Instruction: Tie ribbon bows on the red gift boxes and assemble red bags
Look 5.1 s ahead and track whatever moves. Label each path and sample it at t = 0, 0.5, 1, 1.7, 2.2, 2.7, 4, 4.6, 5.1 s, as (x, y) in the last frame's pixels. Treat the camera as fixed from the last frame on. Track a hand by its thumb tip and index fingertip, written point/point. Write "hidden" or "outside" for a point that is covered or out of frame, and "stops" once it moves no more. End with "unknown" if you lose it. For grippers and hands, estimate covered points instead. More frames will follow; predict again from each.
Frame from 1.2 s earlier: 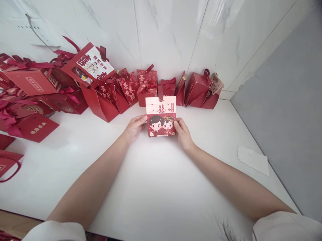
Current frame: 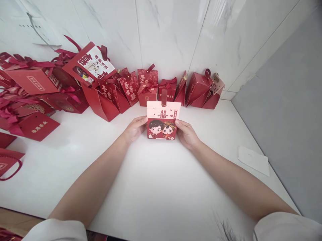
left hand: (148, 118)/(152, 118) (148, 116)/(155, 118) (148, 118)/(154, 119) (152, 118)/(156, 117) (157, 122)/(159, 113) (149, 117)/(158, 117) (147, 116)/(155, 116) (147, 115)/(156, 116) (150, 116)/(157, 115)
right hand: (176, 121)/(170, 120) (176, 120)/(168, 119) (176, 120)/(169, 120) (179, 121)/(172, 115) (166, 133)/(176, 111) (170, 127)/(173, 113) (176, 119)/(167, 117) (177, 119)/(168, 118) (179, 117)/(169, 116)

